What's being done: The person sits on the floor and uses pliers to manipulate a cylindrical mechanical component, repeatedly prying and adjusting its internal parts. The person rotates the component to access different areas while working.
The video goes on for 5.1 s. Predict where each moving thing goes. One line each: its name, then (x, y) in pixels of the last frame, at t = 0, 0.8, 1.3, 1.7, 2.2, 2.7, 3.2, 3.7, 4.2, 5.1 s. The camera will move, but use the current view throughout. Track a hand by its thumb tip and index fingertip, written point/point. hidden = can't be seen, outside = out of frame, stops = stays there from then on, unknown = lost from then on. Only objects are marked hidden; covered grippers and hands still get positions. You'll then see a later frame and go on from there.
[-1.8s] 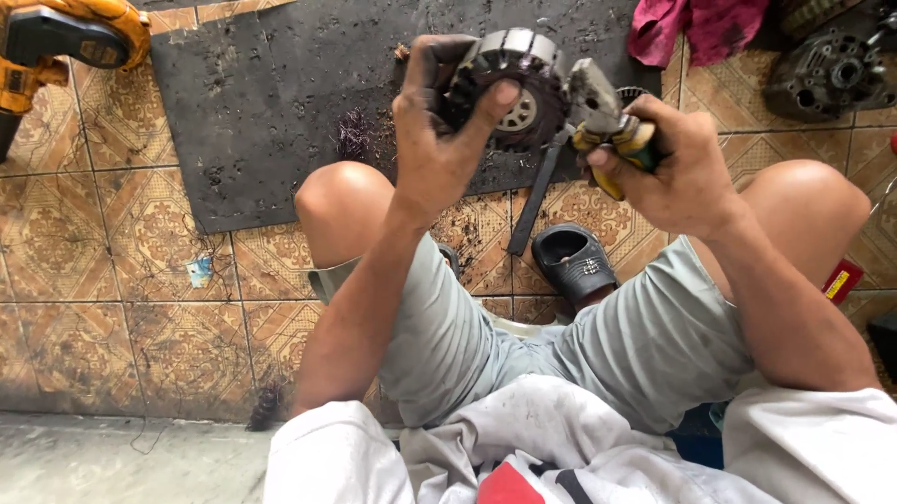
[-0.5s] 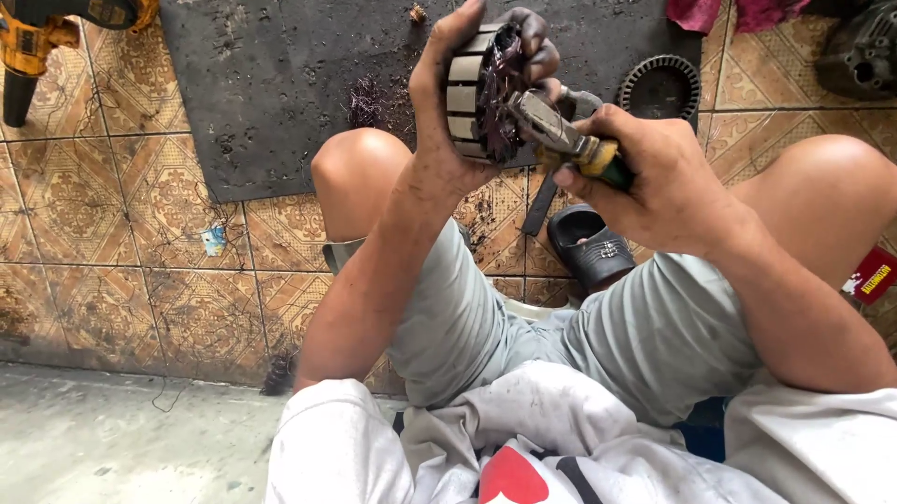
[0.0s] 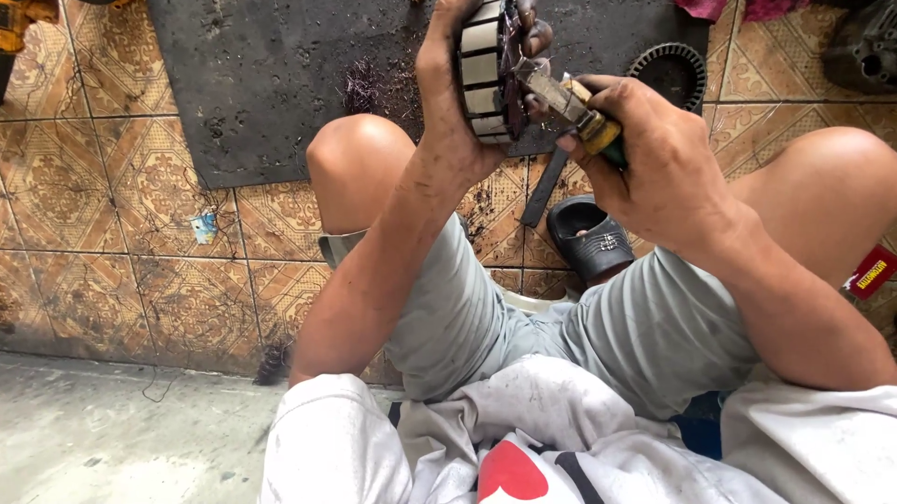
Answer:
cylindrical motor stator with copper windings: (492, 73) (493, 68) (499, 69) (493, 57) (539, 25) (510, 8) (515, 16) (524, 28) (523, 36) (503, 32)
pliers with yellow-green handles: (580, 115) (575, 89) (575, 128) (582, 111) (642, 68) (678, 84) (616, 96) (619, 92) (610, 101) (604, 82)
left hand: outside/(525, 21) outside/(519, 23) outside/(528, 19) outside (556, 70)/outside (553, 37)/outside (553, 30)/outside (557, 39)/(517, 1) (550, 44)/(512, 14) (553, 39)/(503, 34)
right hand: (569, 138)/(584, 91) (595, 117)/(603, 77) (553, 172)/(556, 164) (558, 146)/(593, 129) (616, 110)/(622, 87) (669, 126)/(678, 120) (597, 132)/(625, 130) (596, 122)/(624, 126) (578, 129)/(603, 134) (579, 110)/(622, 109)

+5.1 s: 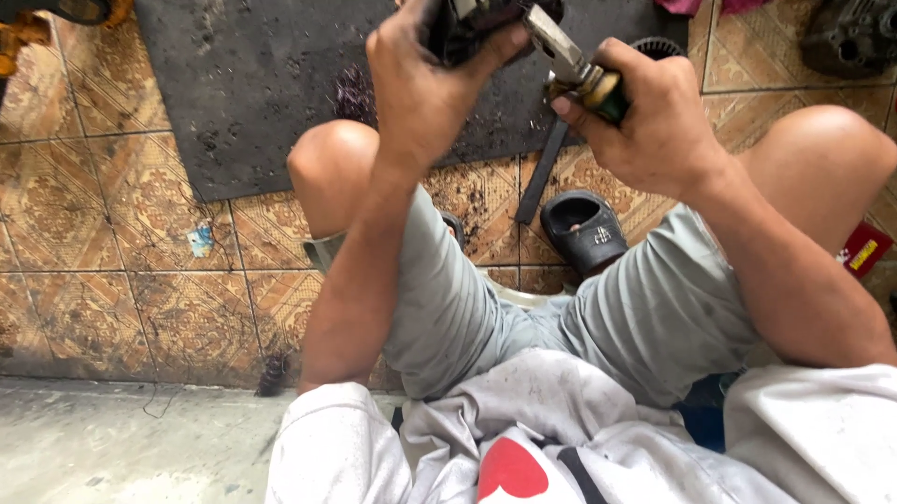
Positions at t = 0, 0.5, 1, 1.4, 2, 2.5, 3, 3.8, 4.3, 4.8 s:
cylindrical motor stator with copper windings: (479, 25) (498, 44) (475, 15) (507, 17) (474, 65) (514, 14) (505, 14) (500, 46) (524, 22) outside
pliers with yellow-green handles: (582, 73) (583, 68) (595, 80) (586, 90) (731, 31) (587, 89) (574, 104) (571, 77) (560, 61) (564, 20)
left hand: (527, 30)/(480, 29) (519, 35)/(473, 44) (504, 22)/(459, 15) (533, 35)/(496, 1) (496, 77)/(468, 55) (537, 36)/(497, 10) (518, 39)/(495, 3) (529, 48)/(492, 39) outside outside
right hand: (559, 101)/(601, 98) (591, 76)/(606, 77) (578, 116)/(583, 100) (565, 115)/(587, 111) (728, 5)/(708, 20) (561, 120)/(581, 115) (565, 127)/(547, 96) (561, 90)/(591, 37) (529, 91)/(582, 34) (543, 40)/outside

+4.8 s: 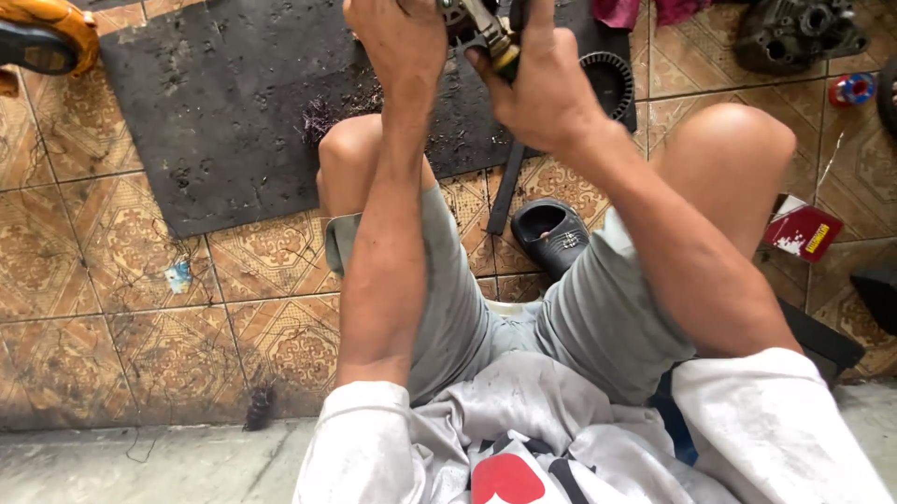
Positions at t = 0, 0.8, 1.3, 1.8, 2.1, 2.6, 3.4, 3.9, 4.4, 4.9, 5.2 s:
cylindrical motor stator with copper windings: (465, 20) (414, 44) (407, 45) (403, 46) (434, 92) (434, 111) (334, 21) (453, 112) (389, 60) (423, 73) (415, 64)
pliers with yellow-green handles: (493, 39) (523, 53) (506, 59) (491, 54) (515, 26) (539, 30) (509, 121) (583, 21) (536, 75) (503, 95) (503, 91)
left hand: outside (339, 10)/(355, 26) outside/(368, 30) outside/(373, 33) (421, 17)/(414, 63) (429, 43)/(430, 96) outside/(312, 7) (447, 48)/(413, 91) outside/(352, 53) (378, 7)/(382, 58) (364, 5)/(374, 52)
right hand: (478, 58)/outside (488, 72)/(528, 25) (483, 89)/(517, 65) (476, 89)/(497, 66) (492, 50)/(515, 28) (510, 40)/(544, 4) (523, 138)/(529, 117) (542, 28)/(571, 14) (518, 108)/(543, 86) (486, 125)/(516, 97) (480, 121)/(518, 89)

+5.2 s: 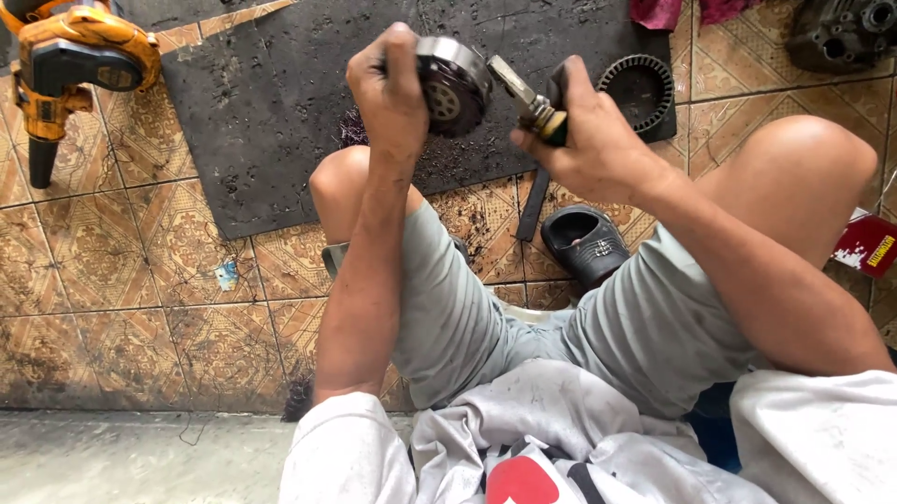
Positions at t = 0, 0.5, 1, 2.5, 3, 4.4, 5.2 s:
cylindrical motor stator with copper windings: (450, 87) (469, 140) (478, 112) (491, 118) (494, 72) (486, 108) (485, 114)
pliers with yellow-green handles: (537, 109) (543, 69) (558, 78) (546, 108) (564, 93) (571, 106) (555, 111)
left hand: (402, 34)/(411, 76) (470, 72)/(457, 114) (467, 66)/(456, 97) (475, 67)/(481, 100) (529, 120)/(500, 13) (473, 143)/(491, 130) (495, 132)/(499, 75)
right hand: (513, 139)/(552, 107) (520, 89)/(568, 56) (533, 113)/(565, 81) (529, 139)/(559, 108) (537, 124)/(564, 90) (569, 133)/(592, 90) (558, 131)/(577, 91)

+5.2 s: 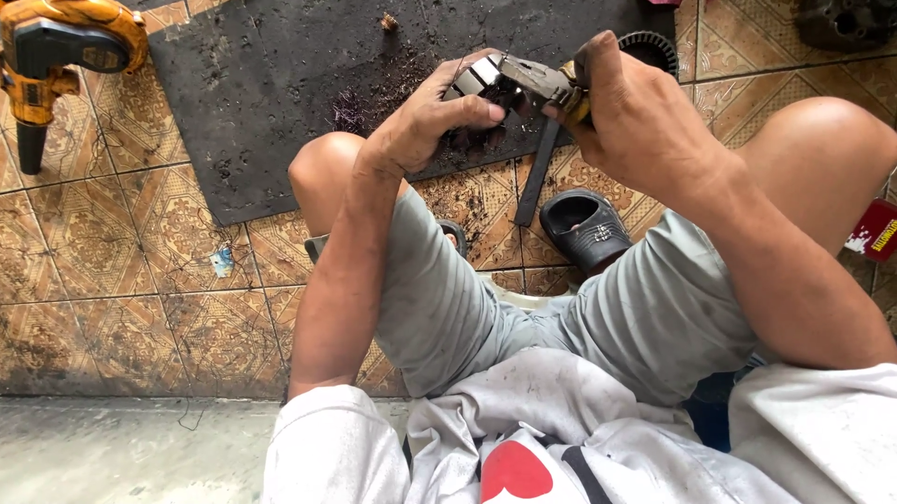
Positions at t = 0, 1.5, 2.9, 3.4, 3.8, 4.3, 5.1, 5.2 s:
cylindrical motor stator with copper windings: (482, 92) (489, 85) (464, 92) (484, 66) (463, 42) (475, 53) (399, 72) (407, 64)
pliers with yellow-green handles: (555, 88) (553, 81) (566, 69) (562, 66) (556, 49) (559, 41) outside (696, 11)
left hand: (492, 111)/(497, 52) (453, 55)/(523, 66) (494, 99)/(483, 58) (485, 48)/(493, 57) (488, 23)/(470, 15) (473, 22)/(481, 32) (445, 84)/(397, 37) (456, 73)/(394, 26)
right hand: (558, 110)/(579, 66) (550, 102)/(579, 66) (551, 92)/(564, 39) (547, 89)/(568, 32) (576, 88)/(565, 13) (556, 40)/(555, 6) outside outside

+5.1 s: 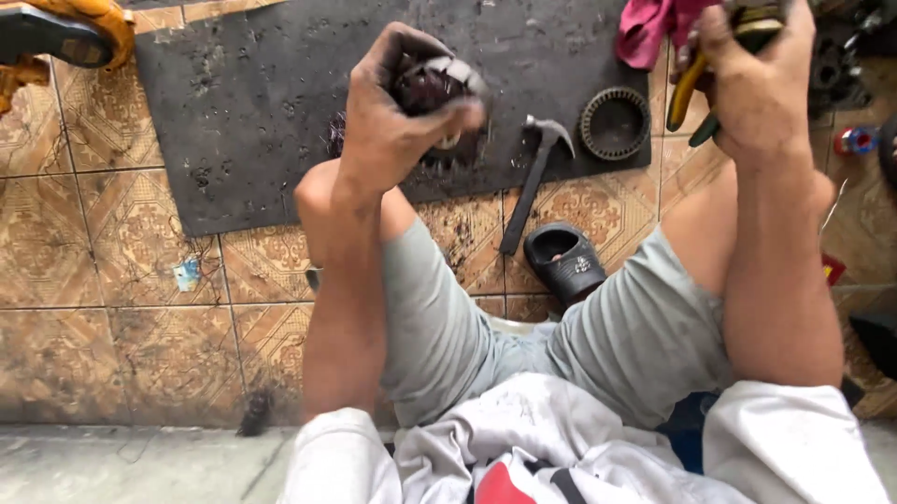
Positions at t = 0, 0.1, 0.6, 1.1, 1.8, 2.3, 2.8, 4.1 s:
cylindrical motor stator with copper windings: (439, 98) (443, 91) (424, 110) (478, 148) (486, 136) (476, 113) (465, 133) (481, 119)
pliers with yellow-green handles: (722, 49) (687, 73) (583, 115) (545, 149) (541, 149) (543, 144) (552, 137) (545, 141)
left hand: (484, 112)/(439, 66) (491, 103)/(432, 57) (472, 144)/(409, 78) (506, 168)/(482, 132) (490, 137)/(480, 131) (525, 132)/(462, 91) (511, 162)/(459, 114) (525, 147)/(462, 98)
right hand: (707, 5)/(738, 2) (642, 56)/(663, 51) (561, 144)/(575, 124) (532, 175)/(562, 145) (531, 183)/(553, 163) (526, 171)/(558, 150) (545, 158)/(563, 128) (539, 160)/(562, 136)

